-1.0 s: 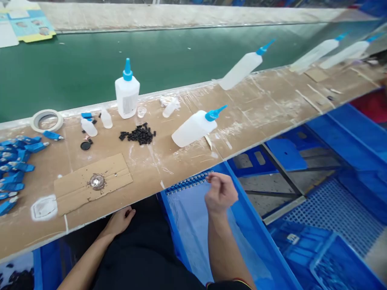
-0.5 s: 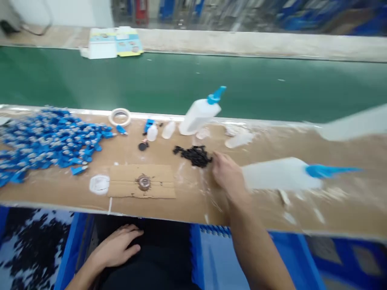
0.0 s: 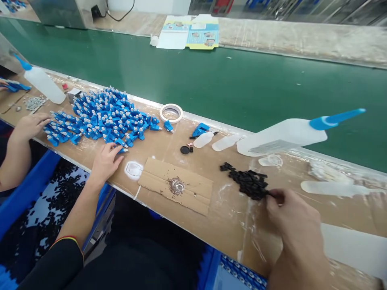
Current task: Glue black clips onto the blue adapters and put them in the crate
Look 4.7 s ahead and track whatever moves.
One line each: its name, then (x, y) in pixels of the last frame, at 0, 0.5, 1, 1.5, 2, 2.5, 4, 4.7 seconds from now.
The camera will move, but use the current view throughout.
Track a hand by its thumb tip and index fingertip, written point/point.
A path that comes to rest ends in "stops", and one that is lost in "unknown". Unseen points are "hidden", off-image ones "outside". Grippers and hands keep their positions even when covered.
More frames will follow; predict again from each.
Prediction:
blue adapter with white tip: (120, 149) (149, 206) (169, 214) (159, 212) (156, 199) (147, 189) (175, 202) (191, 221)
small black clip: hidden hidden hidden (170, 225) (175, 210) (182, 186) hidden hidden
left hand: (121, 154)/(122, 148) (154, 206)/(153, 199) (183, 222)/(180, 217) (171, 227)/(166, 219) (165, 206)/(164, 201) (146, 190)/(153, 183) (176, 205)/(180, 198) (191, 233)/(194, 223)

